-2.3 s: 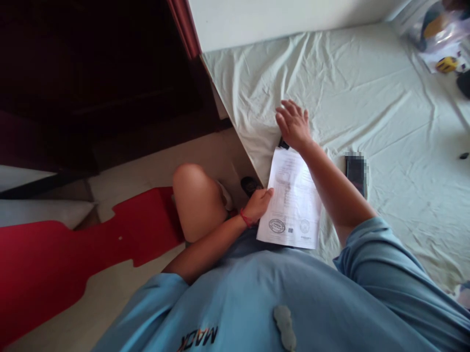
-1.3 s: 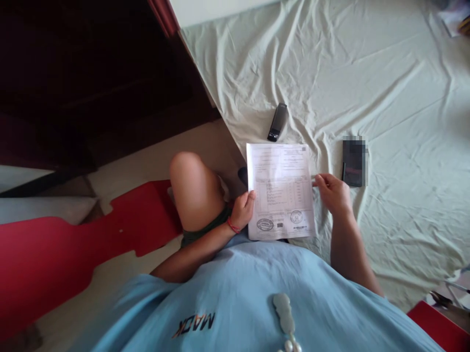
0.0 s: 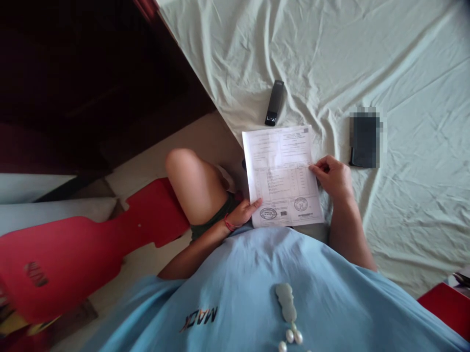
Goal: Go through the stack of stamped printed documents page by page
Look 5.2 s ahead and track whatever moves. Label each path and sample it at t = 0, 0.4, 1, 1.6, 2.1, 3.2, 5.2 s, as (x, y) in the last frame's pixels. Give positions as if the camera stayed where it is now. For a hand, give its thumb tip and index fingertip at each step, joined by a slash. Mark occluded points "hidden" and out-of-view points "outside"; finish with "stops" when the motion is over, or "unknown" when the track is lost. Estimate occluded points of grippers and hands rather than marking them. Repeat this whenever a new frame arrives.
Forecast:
stack of stamped printed documents: (282, 176) (281, 175) (282, 174) (281, 175) (284, 175) (301, 179) (281, 169)
left hand: (263, 199)/(270, 200) (264, 200)/(270, 203) (257, 189)/(253, 199) (255, 186)/(251, 195) (258, 185)/(254, 190) (269, 184)/(267, 193) unknown
right hand: (311, 167)/(316, 170) (311, 167)/(317, 170) (311, 167)/(317, 170) (311, 167)/(317, 170) (314, 168)/(318, 170) (335, 191)/(345, 202) (285, 191)/(275, 189)

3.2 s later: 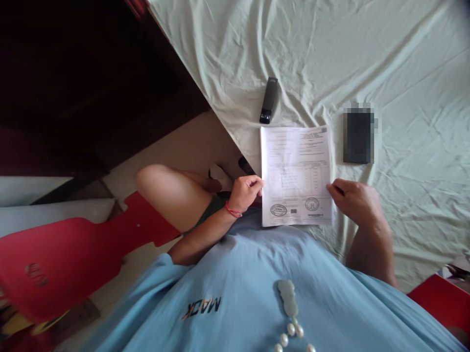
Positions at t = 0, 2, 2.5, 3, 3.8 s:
stack of stamped printed documents: (296, 176) (275, 167) (277, 168) (290, 166) (287, 165)
right hand: (329, 187)/(340, 197) (279, 188)/(270, 187) (237, 227)/(233, 226) unknown

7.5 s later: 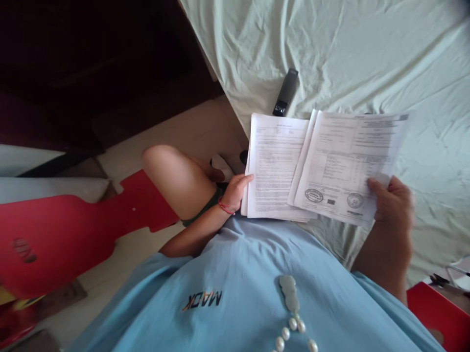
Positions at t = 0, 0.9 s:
stack of stamped printed documents: (323, 168) (304, 169)
right hand: (366, 181)/(369, 176) (331, 183)/(333, 185)

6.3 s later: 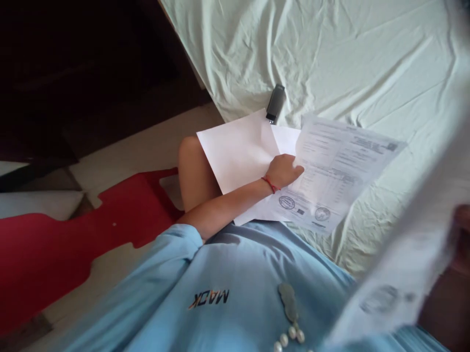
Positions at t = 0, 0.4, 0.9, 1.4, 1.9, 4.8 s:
stack of stamped printed documents: hidden (342, 178) (344, 177) (342, 175) (389, 173) (335, 158)
loose white paper sheet: (241, 161) (241, 161) (241, 161) (241, 161) (268, 174) hidden
left hand: (300, 166)/(294, 171) (302, 172)/(286, 175) (310, 177)/(285, 177) (296, 170)/(286, 171) (292, 199)/(299, 183) (290, 155)/(279, 144)

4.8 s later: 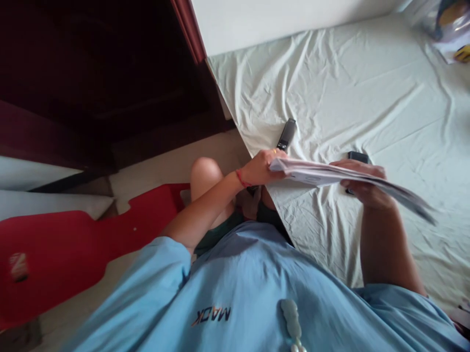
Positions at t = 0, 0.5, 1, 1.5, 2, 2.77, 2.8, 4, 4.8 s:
stack of stamped printed documents: (342, 176) (330, 216) (338, 202) (311, 189) (309, 183) (304, 188) (303, 189) (296, 202) (293, 204)
left hand: (301, 171)/(292, 163) (294, 178)/(299, 176) (293, 191)/(285, 195) (287, 173)/(292, 175) (282, 164)/(292, 175) (270, 185)/(272, 193) (269, 188)/(270, 195) (265, 198)/(260, 211) (266, 201)/(260, 213)
right hand: (352, 185)/(335, 173) (343, 187)/(331, 180) (328, 188)/(321, 184) (319, 197)/(316, 189) (319, 191)/(317, 186) (316, 192)/(314, 189) (314, 192)/(312, 189) (322, 193)/(323, 182) (298, 169)/(300, 157)

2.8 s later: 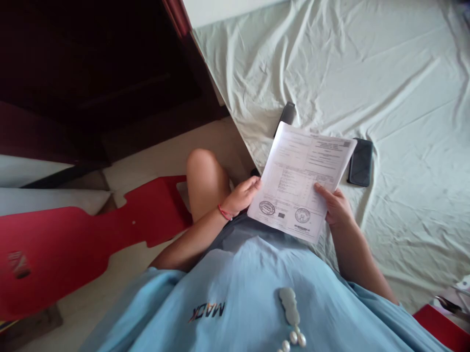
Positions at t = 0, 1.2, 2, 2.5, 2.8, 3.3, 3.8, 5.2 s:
stack of stamped printed documents: (302, 181) (294, 194) (292, 197) (291, 198) stops
left hand: (266, 181)/(267, 188) (263, 192)/(258, 205) (264, 194)/(258, 206) (262, 195)/(257, 208) (262, 195)/(255, 209) (261, 190)/(258, 201) (264, 190)/(261, 199) (278, 156)/(271, 156)
right hand: (314, 185)/(312, 181) (322, 185)/(323, 174) (297, 160)/(299, 147) (299, 157)/(297, 154) (292, 152)/(289, 148) (291, 146)/(284, 148) (287, 146)/(281, 148) (283, 146)/(279, 147)

